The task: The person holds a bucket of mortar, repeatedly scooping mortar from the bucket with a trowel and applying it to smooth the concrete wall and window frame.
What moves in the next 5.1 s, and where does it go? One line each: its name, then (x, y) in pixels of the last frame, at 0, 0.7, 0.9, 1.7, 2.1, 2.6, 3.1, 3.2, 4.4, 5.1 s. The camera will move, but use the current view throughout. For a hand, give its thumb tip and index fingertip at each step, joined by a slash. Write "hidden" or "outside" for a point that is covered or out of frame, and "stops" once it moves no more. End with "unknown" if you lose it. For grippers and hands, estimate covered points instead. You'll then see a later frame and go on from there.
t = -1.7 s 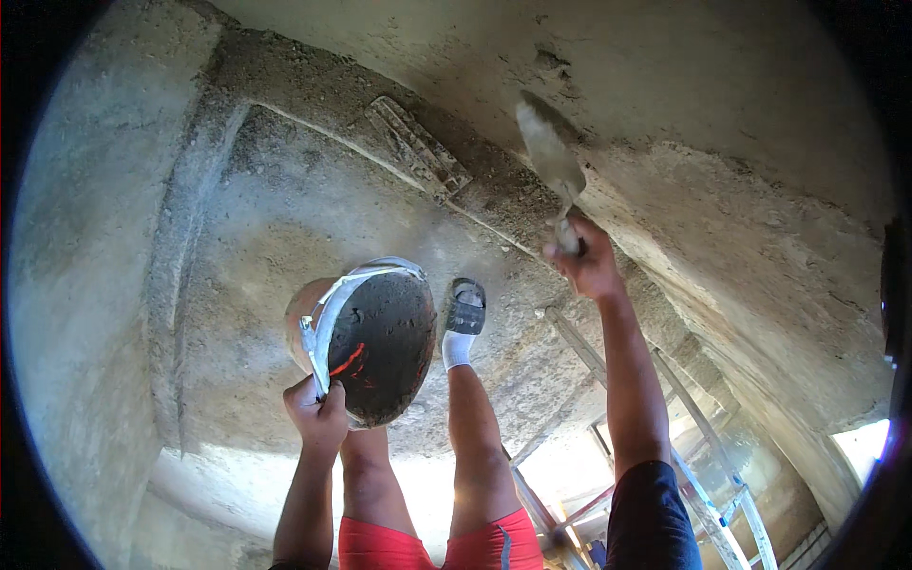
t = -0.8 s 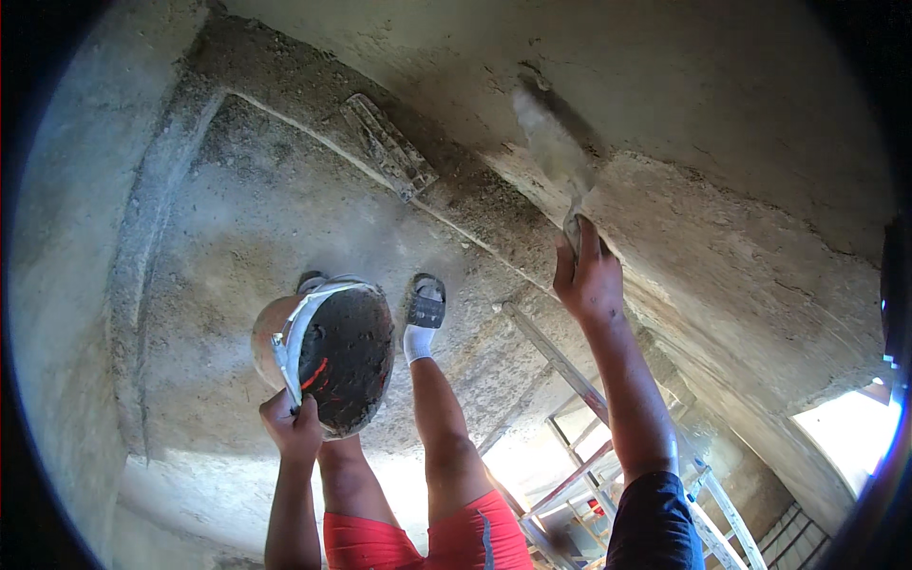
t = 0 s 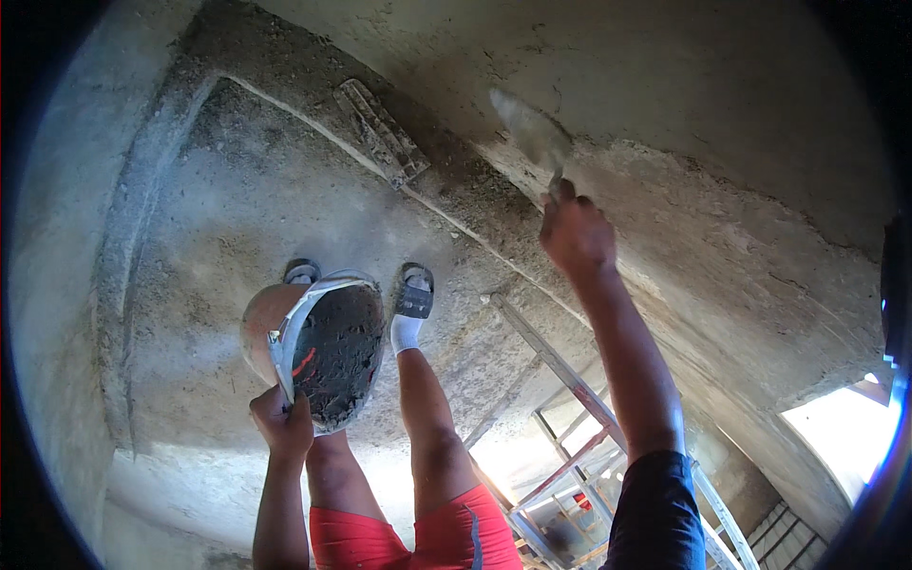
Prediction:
mortar bucket with white handle: (318, 352) (315, 356) (305, 361) (296, 365) (295, 367) (308, 367) (314, 358) (312, 361) (297, 374) (294, 530)
pointed metal trowel: (539, 140) (522, 173) (579, 109) (515, 81) (560, 113) (530, 159) (499, 159) (517, 140) (459, 231) (539, 363)
left hand: (298, 395)/(293, 409) (298, 401)/(301, 401) (291, 403)/(291, 411) (285, 409)/(282, 417) (284, 412)/(281, 422) (293, 412)/(288, 425) (294, 407)/(290, 420) (297, 408)/(292, 421) (272, 423)/(272, 432) (249, 558)/(249, 556)
right hand: (550, 205)/(566, 190) (533, 230)/(549, 214) (569, 207)/(589, 175) (518, 148)/(538, 126) (552, 200)/(572, 175) (539, 225)/(553, 205) (511, 214)/(523, 197) (525, 212)/(538, 191) (465, 285)/(481, 272) (531, 403)/(536, 385)

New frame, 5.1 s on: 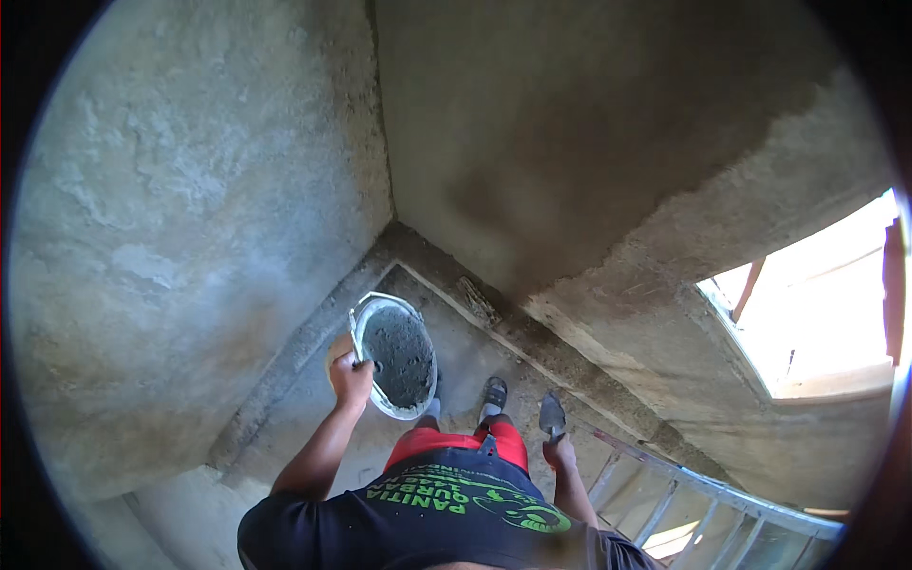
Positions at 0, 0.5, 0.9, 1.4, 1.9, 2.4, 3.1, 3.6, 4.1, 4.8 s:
mortar bucket with white handle: (389, 356) (401, 373) (391, 420) (347, 458) (266, 442) (234, 456) (264, 443) (293, 452) (334, 457) (351, 494)
pointed metal trowel: (551, 419) (522, 470) (509, 470) (477, 466) (442, 459) (427, 485) (437, 485) (479, 490) (491, 452) (413, 490)
left hand: (367, 363)/(366, 367) (367, 380)/(366, 380) (353, 426)/(352, 417) (304, 456)/(305, 452) (232, 445)/(233, 441) (204, 458)/(205, 455) (229, 448)/(230, 439) (255, 453)/(255, 444) (286, 458)/(287, 456) (283, 489)/(273, 491)
right hand: (545, 446)/(554, 440) (516, 483)/(520, 488) (510, 490)/(511, 498) (500, 557)/(498, 558) (441, 486)/(452, 486) (425, 502)/(437, 502) (441, 504)/(452, 504) (479, 507)/(485, 509) (485, 480)/(490, 483) (466, 525)/(477, 506)

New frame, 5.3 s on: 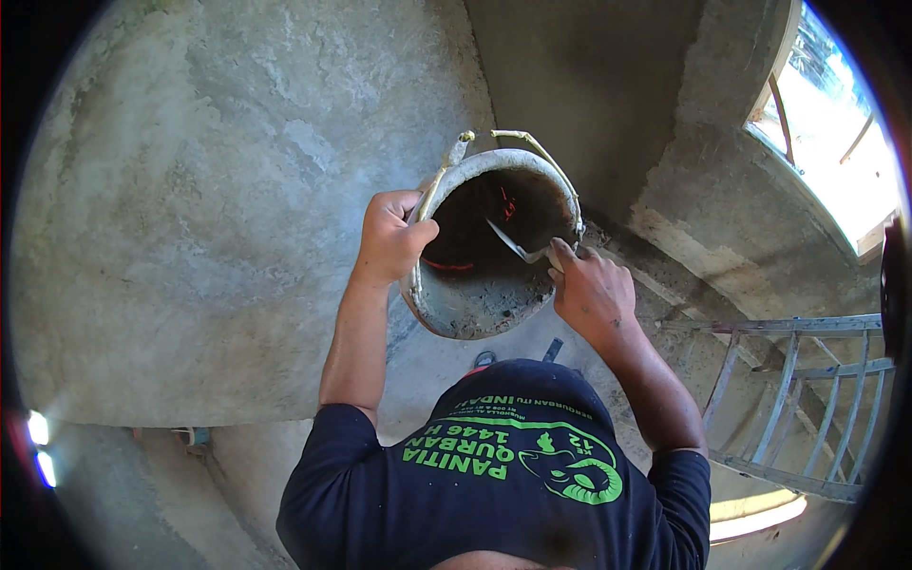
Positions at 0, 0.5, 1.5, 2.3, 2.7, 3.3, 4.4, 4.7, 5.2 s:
mortar bucket with white handle: (490, 244) (490, 248) (493, 253) (486, 290) (479, 256) (485, 256) (567, 307) (553, 314) (547, 325)
pointed metal trowel: (516, 247) (503, 254) (524, 264) (476, 312) (476, 286) (552, 273) (610, 182) (612, 198) (606, 197)
left hand: (427, 228)/(416, 234) (422, 219)/(428, 219) (440, 221)/(438, 226) (483, 238)/(481, 240) (436, 222)/(438, 224) (449, 241)/(446, 246) (555, 324)/(556, 323) (544, 330)/(542, 332) (540, 341)/(537, 342)
right hand: (564, 278)/(562, 244) (550, 287)/(544, 259) (568, 275)/(571, 278) (518, 316)/(516, 310) (527, 306)/(524, 314) (574, 313)/(583, 304) (622, 212)/(626, 202) (624, 219)/(629, 213) (617, 216)/(626, 212)

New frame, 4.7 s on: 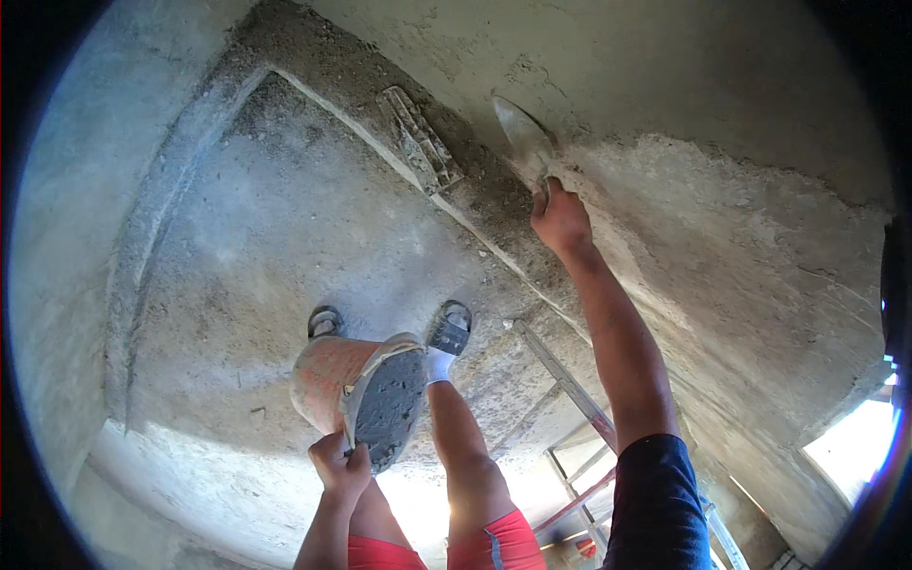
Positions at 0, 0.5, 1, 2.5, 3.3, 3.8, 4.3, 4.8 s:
mortar bucket with white handle: (363, 396) (354, 410) (340, 410) (347, 411) (366, 404) (310, 348) (283, 278) (283, 287)
pointed metal trowel: (527, 137) (518, 129) (524, 128) (543, 99) (581, 195) (383, 346) (317, 259) (299, 294)
left hand: (353, 445)/(351, 449) (347, 454)/(343, 459) (337, 453)/(329, 463) (344, 457)/(336, 466) (356, 452)/(350, 461) (269, 386)/(271, 390) (236, 321)/(238, 324) (238, 318)/(247, 294)
right hand: (538, 194)/(550, 182) (529, 182)/(545, 176) (535, 185)/(552, 173) (556, 154)/(572, 146) (577, 243)/(592, 236) (450, 385)/(447, 353) (364, 294)/(361, 267) (350, 316)/(348, 300)

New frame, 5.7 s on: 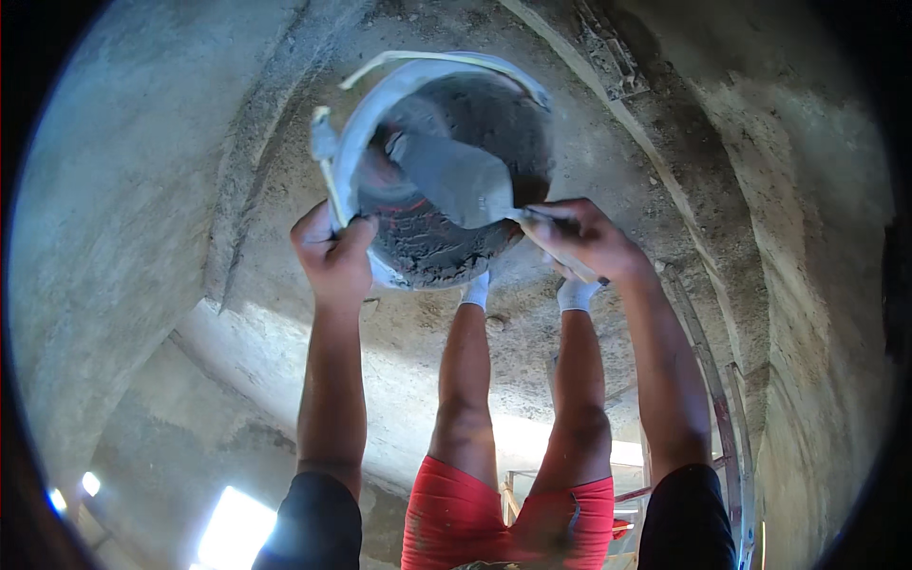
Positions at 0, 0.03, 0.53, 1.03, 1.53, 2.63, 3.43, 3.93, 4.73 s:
mortar bucket with white handle: (442, 171) (438, 169) (486, 233) (511, 262) (501, 256) (489, 278) (481, 284) (483, 285) (490, 286)
pointed metal trowel: (463, 184) (480, 182) (690, 156) (788, 126) (791, 117) (805, 128) (761, 124) (764, 117) (734, 92)
left hand: (365, 219)/(369, 212) (364, 221)/(369, 208) (432, 260)/(429, 267) (468, 292)/(473, 288) (461, 288)/(466, 284) (452, 306)/(460, 300) (451, 312)/(446, 319) (454, 312)/(454, 313) (454, 319)/(451, 322)
right hand: (528, 238)/(516, 231) (544, 249)/(530, 236) (687, 222)/(698, 207) (763, 193)/(773, 183) (781, 193)/(786, 180) (795, 204)/(803, 187) (762, 183)/(769, 178) (760, 175)/(772, 170) (740, 161)/(752, 150)

